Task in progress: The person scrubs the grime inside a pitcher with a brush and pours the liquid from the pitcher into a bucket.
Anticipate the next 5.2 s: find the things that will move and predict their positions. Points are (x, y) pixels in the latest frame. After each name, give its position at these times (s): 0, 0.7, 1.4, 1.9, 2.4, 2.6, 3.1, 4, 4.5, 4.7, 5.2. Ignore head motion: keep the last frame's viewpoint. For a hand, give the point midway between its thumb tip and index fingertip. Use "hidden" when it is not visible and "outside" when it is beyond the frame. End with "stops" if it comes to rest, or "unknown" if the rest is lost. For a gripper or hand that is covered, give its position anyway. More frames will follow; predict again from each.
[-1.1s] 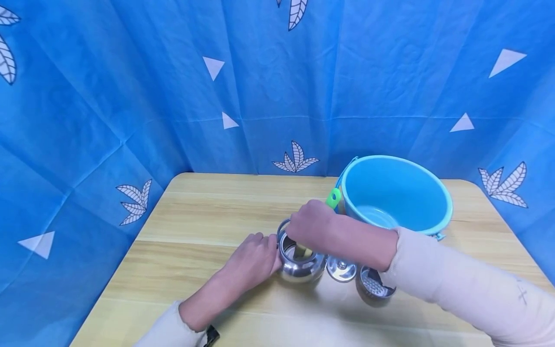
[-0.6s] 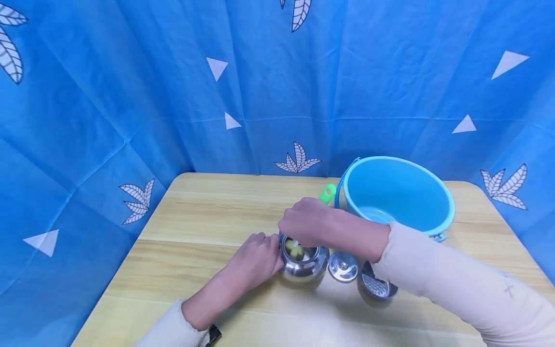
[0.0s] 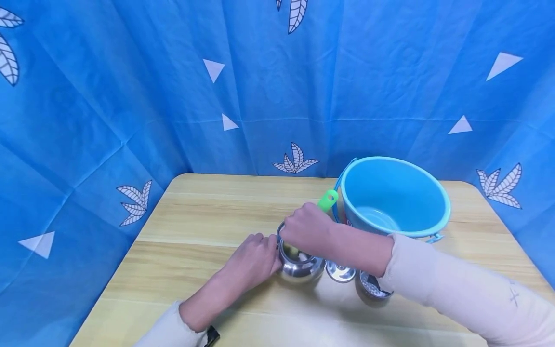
yellow sponge brush with green handle: (310, 225) (313, 234) (322, 233) (326, 234) (328, 235) (331, 234) (335, 232) (358, 228) (367, 232) (369, 233) (380, 237)
right hand: (291, 233) (300, 246) (307, 243) (309, 241) (314, 240) (314, 239) (319, 238) (339, 235) (348, 237) (349, 235) (354, 241)

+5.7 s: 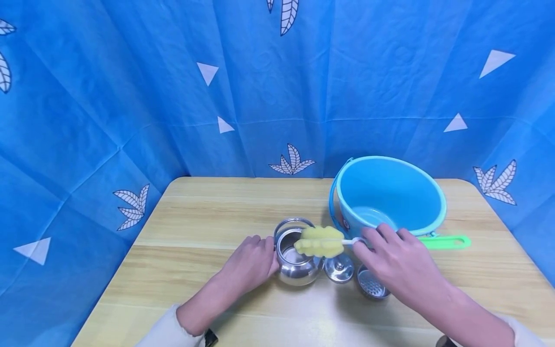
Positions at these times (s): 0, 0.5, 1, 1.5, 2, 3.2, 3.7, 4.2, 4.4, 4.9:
yellow sponge brush with green handle: (382, 243) (387, 251) (392, 254) (397, 259) (408, 265) (433, 270) (442, 270) (459, 271) (470, 272) (479, 273)
right hand: (361, 247) (371, 253) (375, 254) (384, 261) (396, 270) (427, 277) (436, 276) (453, 280) (463, 280) (468, 275)

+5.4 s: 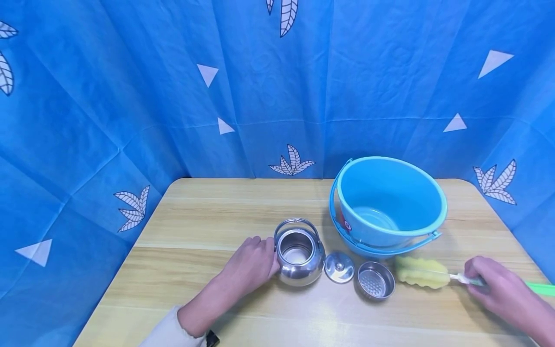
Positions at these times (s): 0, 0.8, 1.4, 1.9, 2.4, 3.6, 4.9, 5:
yellow sponge brush with green handle: (475, 281) (471, 292) stops
right hand: (458, 281) (457, 294) (443, 294) (410, 302) (380, 288) (333, 259) (314, 249) (314, 249)

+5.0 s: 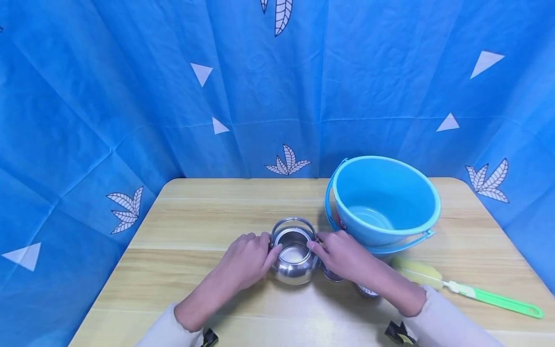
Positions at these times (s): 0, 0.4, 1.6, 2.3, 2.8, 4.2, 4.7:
stainless steel pitcher: (294, 256) (294, 255) (294, 255) (292, 250) (294, 243) (334, 180) hidden
left hand: (270, 246) (271, 241) (268, 248) (262, 240) (262, 229) (296, 165) unknown
right hand: (310, 249) (309, 248) (310, 248) (311, 241) (315, 234) (354, 172) unknown

